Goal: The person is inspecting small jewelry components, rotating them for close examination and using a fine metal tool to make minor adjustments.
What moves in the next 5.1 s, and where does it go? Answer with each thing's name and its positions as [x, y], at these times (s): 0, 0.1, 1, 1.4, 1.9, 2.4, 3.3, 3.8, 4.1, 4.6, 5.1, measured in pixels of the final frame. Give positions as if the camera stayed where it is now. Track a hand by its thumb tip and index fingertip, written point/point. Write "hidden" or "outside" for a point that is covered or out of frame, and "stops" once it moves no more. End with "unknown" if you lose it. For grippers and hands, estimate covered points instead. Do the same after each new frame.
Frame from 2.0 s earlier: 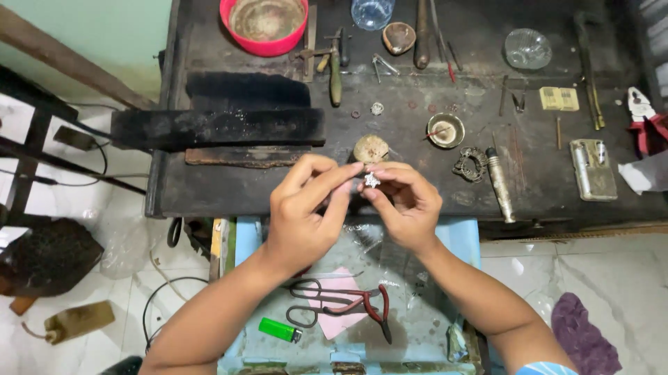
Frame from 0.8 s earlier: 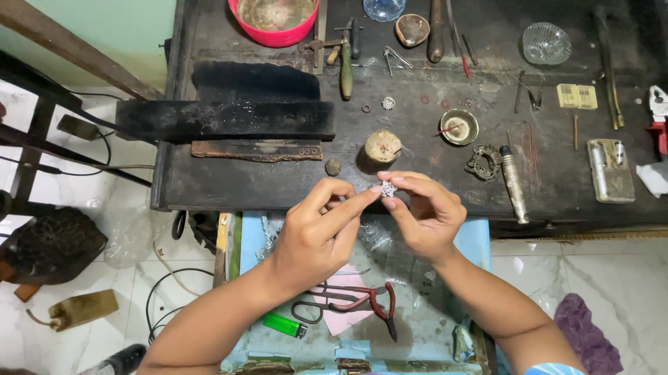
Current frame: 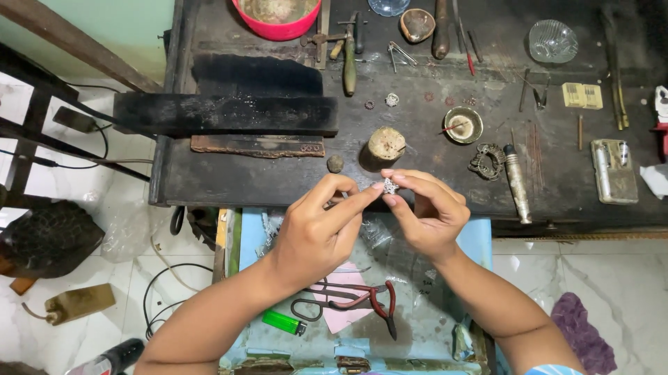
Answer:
silver ring with ornate setting: [389, 186] [390, 185] [387, 187] [386, 189] [390, 189] [394, 186] [396, 194] [399, 195] [398, 197] [398, 197] [421, 185]
thin pointed metal tool: [342, 195] [342, 194] hidden hidden [343, 197] hidden hidden hidden hidden hidden [341, 154]
left hand: [356, 196]/[381, 189] [356, 197]/[382, 189] [356, 196]/[380, 195] [354, 197]/[379, 195] [355, 196]/[382, 190] [377, 203]/[390, 185] [383, 206]/[394, 199] [383, 205]/[395, 207] [380, 207]/[392, 210] [379, 204]/[392, 209] [338, 163]/[345, 140]
right hand: [381, 194]/[391, 178] [382, 194]/[392, 178] [383, 194]/[393, 184] [381, 194]/[389, 186] [384, 198]/[398, 193] [389, 198]/[401, 189] [390, 198]/[401, 203] [394, 197]/[403, 207] [394, 195]/[401, 207] [394, 195]/[400, 206] [419, 187]/[422, 178]

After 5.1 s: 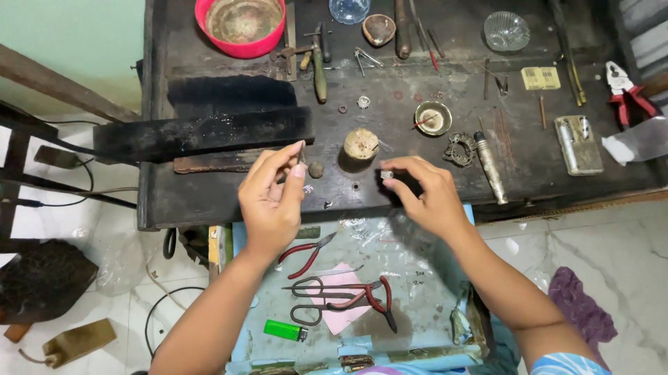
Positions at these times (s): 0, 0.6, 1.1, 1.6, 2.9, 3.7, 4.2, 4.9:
silver ring with ornate setting: [386, 175] [391, 172] [391, 172] [391, 172] [391, 172] [388, 146] [396, 139] [408, 137]
thin pointed metal tool: [301, 154] [300, 152] [294, 151] [285, 161] [274, 145] hidden hidden [217, 202]
coiled metal chain: [459, 149] [459, 151] [482, 39] outside stops
left hand: [299, 163]/[302, 140] [297, 161]/[302, 139] [297, 161]/[302, 139] [294, 163]/[301, 142] [278, 156]/[283, 135] [340, 208]/[353, 205] [335, 236]/[345, 235] [217, 213]/[214, 198]
right hand: [384, 178]/[385, 169] [448, 164]/[458, 137] [464, 62]/[500, 26] [446, 109]/[454, 102] [370, 122]/[367, 102] [385, 150]/[382, 140] [390, 142]/[390, 132] [405, 141]/[405, 134]

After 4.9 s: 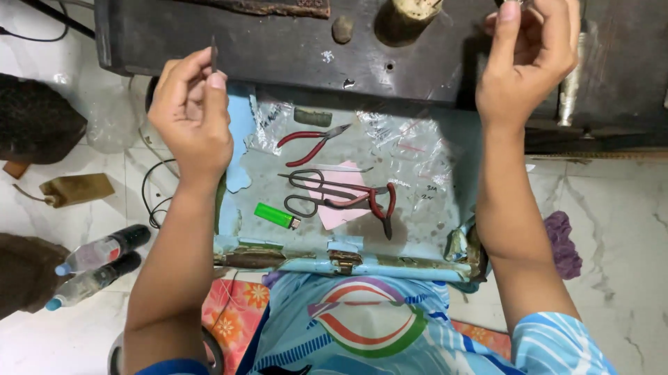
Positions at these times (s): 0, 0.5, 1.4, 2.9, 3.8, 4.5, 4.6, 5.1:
silver ring with ornate setting: [511, 2] [537, 2] outside [498, 19] [461, 59] stops
thin pointed metal tool: [214, 57] [235, 85] hidden [350, 177] [350, 177] hidden hidden hidden
silver and green nail clipper: hidden hidden hidden [305, 39] [257, 48] stops
small clear zip bag: hidden hidden hidden hidden [390, 132] [361, 147] [359, 146] [352, 138]
left hand: [216, 76]/[212, 52] [242, 92]/[243, 70] [334, 180]/[350, 167] [328, 53]/outside [347, 89]/[348, 80] [358, 138]/[373, 135] [347, 133]/[365, 132] [348, 126]/[368, 133]
right hand: [511, 6]/outside [527, 0]/outside outside [475, 38]/[497, 4] [402, 143]/[414, 121] [357, 164]/[373, 125] [363, 135]/[370, 106] [356, 122]/[350, 103]

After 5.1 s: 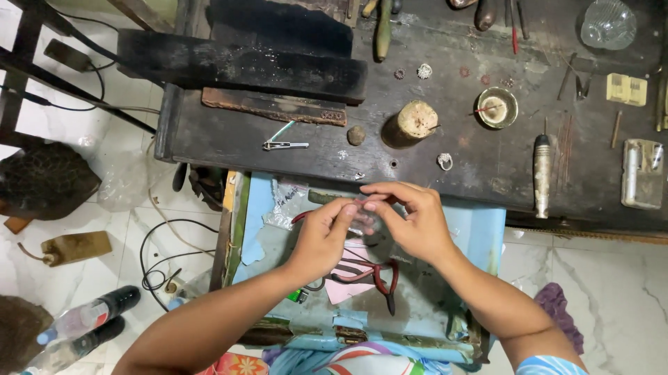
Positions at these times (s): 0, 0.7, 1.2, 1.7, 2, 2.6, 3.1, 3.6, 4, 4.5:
small clear zip bag: [362, 217] [373, 226] [370, 222] [367, 213] [366, 214] [343, 204] [336, 190] [335, 189] [331, 188] [330, 189]
left hand: [359, 207]/[375, 214] [372, 230]/[371, 220] [366, 228]/[370, 210] [365, 222]/[367, 207] [361, 226]/[367, 204] [355, 209]/[349, 209] [345, 195]/[342, 197] [342, 192]/[340, 196] [337, 191]/[337, 195] [335, 192]/[336, 195]
right hand: [365, 204]/[362, 189] [363, 216]/[378, 211] [370, 214]/[375, 192] [378, 212]/[375, 200] [379, 214]/[378, 211] [357, 211]/[368, 161] [334, 228]/[352, 140] [328, 234]/[339, 145] [326, 243]/[335, 152] [325, 243]/[332, 152]

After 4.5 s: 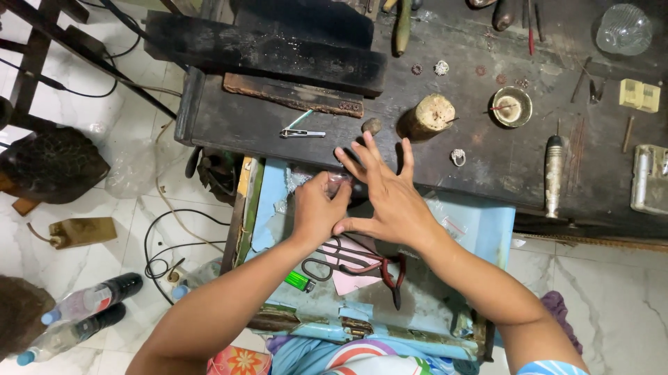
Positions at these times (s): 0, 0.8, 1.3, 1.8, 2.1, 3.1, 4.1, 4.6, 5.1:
silver ring with ornate setting: [458, 157] [458, 157] [458, 157] [458, 157] [458, 157] [458, 157] [469, 148] [436, 174] [426, 177]
silver and green nail clipper: [301, 130] [301, 130] [301, 130] [301, 130] [301, 130] [301, 130] [369, 109] [414, 132] [412, 146]
small clear zip bag: [338, 184] [335, 184] [340, 189] [367, 192] [377, 193] hidden hidden hidden hidden
left hand: [343, 187]/[344, 191] [341, 185]/[341, 192] [350, 194]/[352, 194] [368, 205]/[370, 189] [369, 205]/[373, 198] [360, 200]/[365, 173] [374, 104]/[379, 72] [440, 155]/[438, 104] [425, 154]/[421, 131]
right hand: [333, 237]/[343, 147] [335, 239]/[352, 152] [348, 222]/[357, 160] [384, 192]/[382, 179] [396, 189]/[404, 176] [388, 232]/[388, 235] [461, 161]/[477, 136] [437, 181]/[446, 166] [428, 182]/[433, 169]

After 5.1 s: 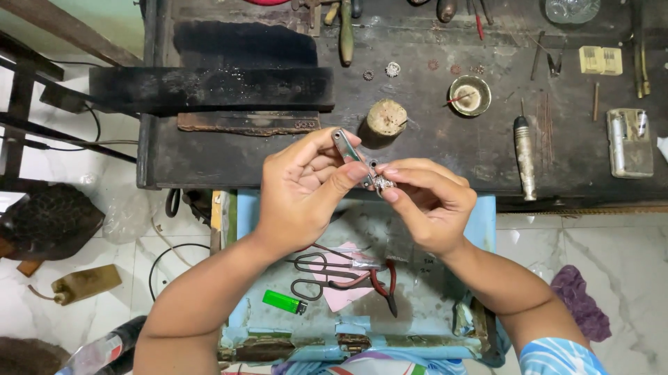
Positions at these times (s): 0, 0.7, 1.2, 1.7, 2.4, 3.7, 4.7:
right hand: [384, 189]/[386, 176] [381, 193]/[384, 180] [375, 192]/[370, 180] [376, 191]/[371, 181] [376, 191]/[383, 171] [369, 189]/[368, 177] [375, 183]/[387, 185]

